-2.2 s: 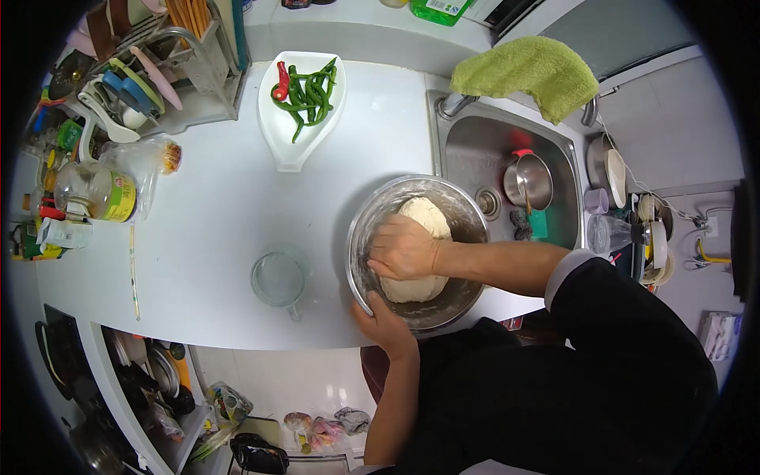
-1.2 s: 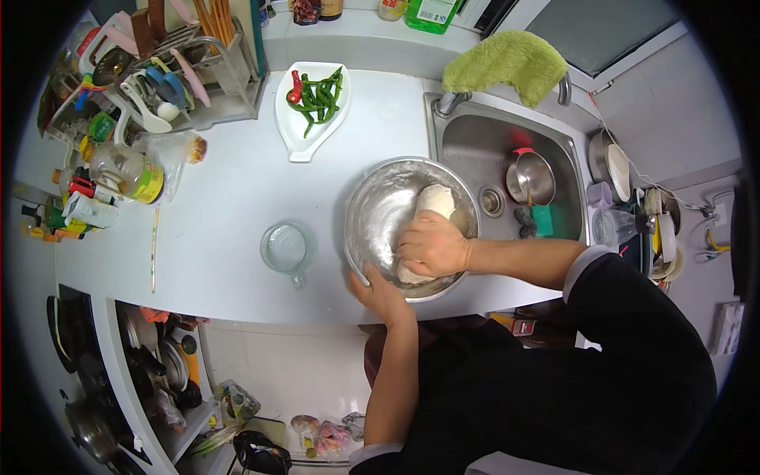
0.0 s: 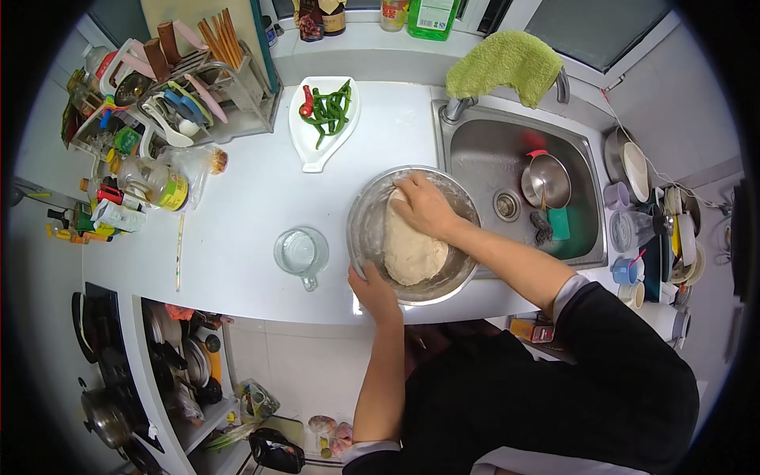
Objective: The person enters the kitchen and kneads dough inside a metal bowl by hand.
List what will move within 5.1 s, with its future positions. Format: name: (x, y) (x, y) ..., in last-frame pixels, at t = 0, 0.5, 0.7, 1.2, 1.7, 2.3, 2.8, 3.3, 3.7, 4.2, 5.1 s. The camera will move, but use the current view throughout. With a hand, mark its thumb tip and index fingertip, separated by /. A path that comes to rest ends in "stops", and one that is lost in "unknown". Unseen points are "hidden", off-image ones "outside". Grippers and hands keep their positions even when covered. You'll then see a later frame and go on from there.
large steel mixing bowl: (414, 235) (418, 237) (421, 236) (421, 235) (420, 230) (417, 231) (416, 227) (413, 225) (413, 223) (413, 220) (402, 224)
lump of pale dough: (414, 241) (420, 244) (421, 247) (413, 241) (410, 239) (420, 246) (407, 232) (424, 240) (421, 231) (403, 221) (403, 233)
right hand: (399, 201)/(400, 189) (388, 201)/(397, 207) (389, 209)/(389, 210) (390, 242)/(387, 235) (374, 216)/(379, 216) (392, 260)/(392, 249) (371, 222)/(383, 224) (388, 251)/(397, 244) (395, 257)/(393, 243) (367, 230)/(371, 225) (379, 188)/(389, 196)

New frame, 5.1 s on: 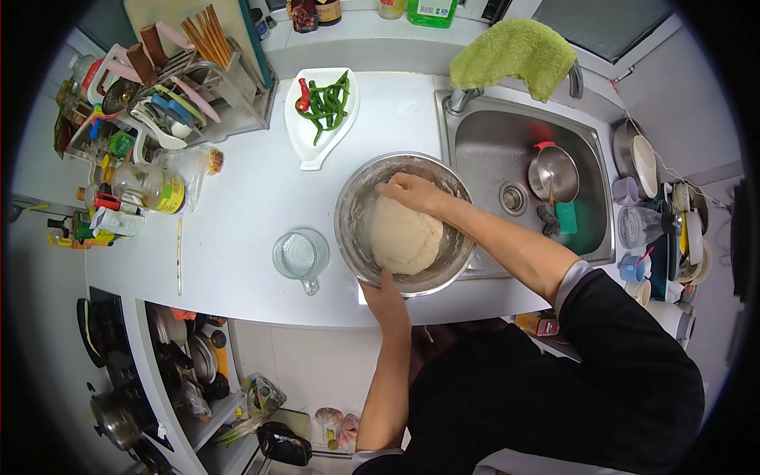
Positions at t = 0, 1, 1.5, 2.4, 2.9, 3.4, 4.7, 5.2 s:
lump of pale dough: (406, 233) (390, 219) (399, 230) (394, 219) (413, 220) (393, 225) (403, 240) (393, 229)
left hand: (385, 269)/(369, 259) (409, 280)/(391, 266) (400, 272)/(379, 253) (401, 275)/(384, 258) (398, 274)/(376, 255) (390, 274)/(368, 264) (375, 268)/(363, 254) (377, 269)/(362, 256)
right hand: (380, 187)/(392, 193) (361, 203)/(365, 204) (364, 229)/(374, 223) (362, 226)/(371, 223) (397, 198)/(398, 195) (388, 189)/(393, 174) (378, 240)/(376, 229) (357, 215)/(363, 212)

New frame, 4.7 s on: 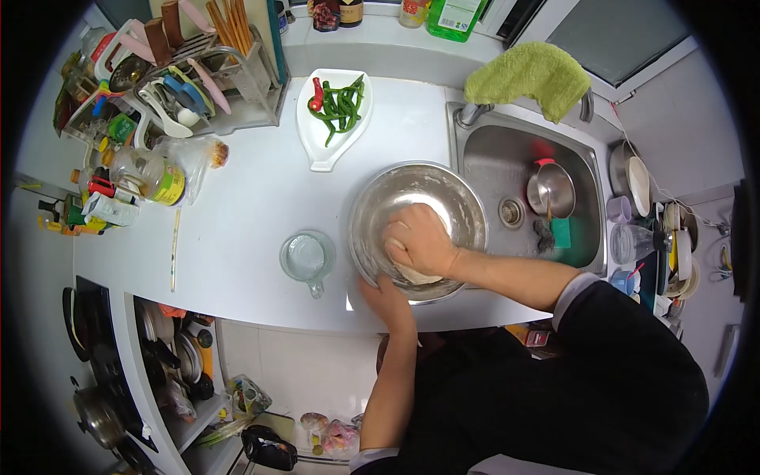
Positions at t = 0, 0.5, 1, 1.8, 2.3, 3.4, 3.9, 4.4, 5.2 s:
lump of pale dough: (418, 247) (404, 236) (428, 258) (405, 236) (436, 246) (414, 241) (425, 246) (447, 254) (437, 244)
left hand: (384, 274)/(372, 260) (387, 275)/(370, 261) (388, 279)/(374, 264) (397, 279)/(377, 258) (401, 277)/(381, 260) (416, 282)/(393, 274) (423, 216)/(405, 198) (455, 230)/(445, 220) (456, 210)/(448, 213)
right hand: (393, 246)/(392, 235) (368, 220)/(374, 217) (394, 259)/(399, 249) (370, 232)/(380, 234) (395, 253)/(412, 248) (374, 250)/(380, 247) (470, 219)/(469, 203) (470, 221)/(464, 213) (467, 225)/(462, 216)

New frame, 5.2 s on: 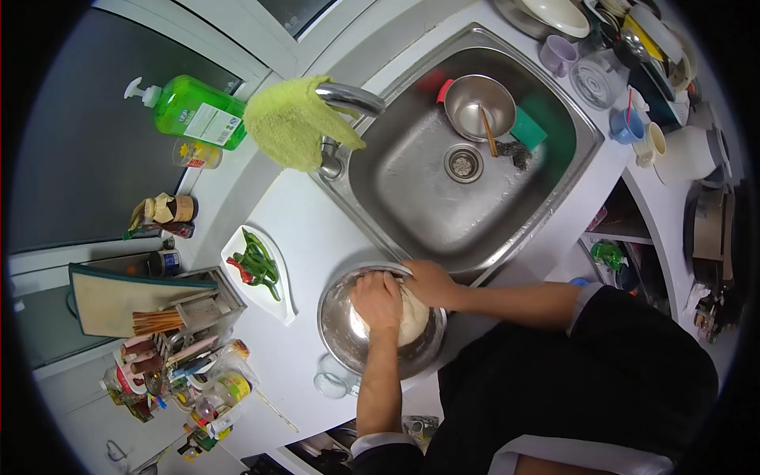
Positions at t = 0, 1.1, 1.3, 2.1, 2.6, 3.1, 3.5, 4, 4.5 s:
lump of pale dough: (397, 315) (396, 311) (394, 313) (406, 331) (389, 313) (392, 328) (378, 323) (382, 323) (397, 319)
left hand: (390, 273)/(387, 277) (391, 287)/(390, 282) (387, 280)/(386, 284) (406, 329)/(394, 316) (383, 284)/(379, 282) (410, 316)/(382, 293) (374, 312)/(362, 308) (371, 305)/(355, 294) (372, 292)/(370, 289)

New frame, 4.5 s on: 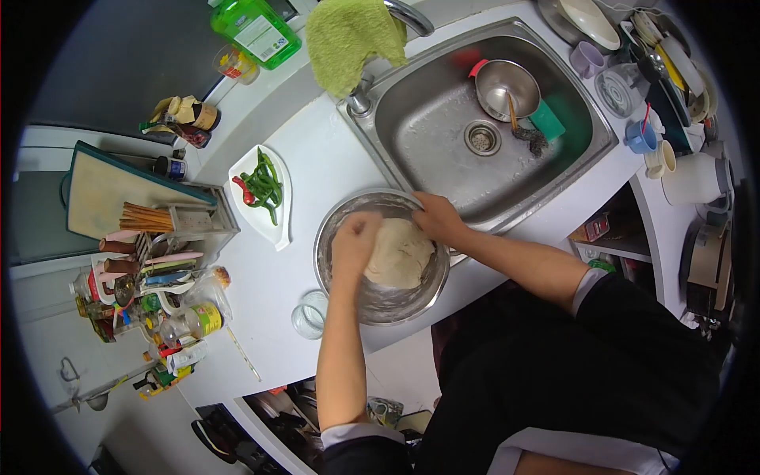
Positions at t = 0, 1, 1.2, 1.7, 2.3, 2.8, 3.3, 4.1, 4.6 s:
lump of pale dough: (397, 253) (391, 243) (392, 248) (407, 261) (389, 242) (399, 264) (395, 247) (381, 242) (384, 250)
left hand: (378, 218)/(376, 217) (371, 212)/(373, 209) (373, 206)/(372, 208) (415, 254)/(408, 238) (378, 211)/(380, 217) (404, 231)/(391, 231) (409, 232)/(402, 226) (350, 240)/(339, 235) (336, 239)/(352, 248)

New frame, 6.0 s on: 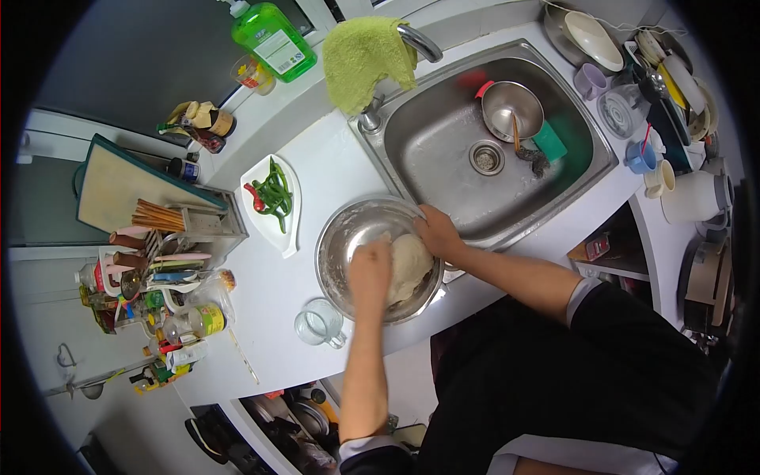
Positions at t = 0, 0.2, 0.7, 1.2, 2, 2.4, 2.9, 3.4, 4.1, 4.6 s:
lump of pale dough: (400, 268) (410, 264) (385, 250) (386, 252) (373, 276) (370, 278) (370, 279) (375, 275) stops
left hand: (383, 239)/(379, 242) (414, 257)/(402, 251) (374, 219)/(374, 219) (397, 219)/(379, 222) (347, 262)/(343, 257) (387, 253)/(377, 238) (385, 258)/(386, 238) (374, 271)/(368, 250) (362, 273)/(342, 259) (379, 257)/(345, 251)

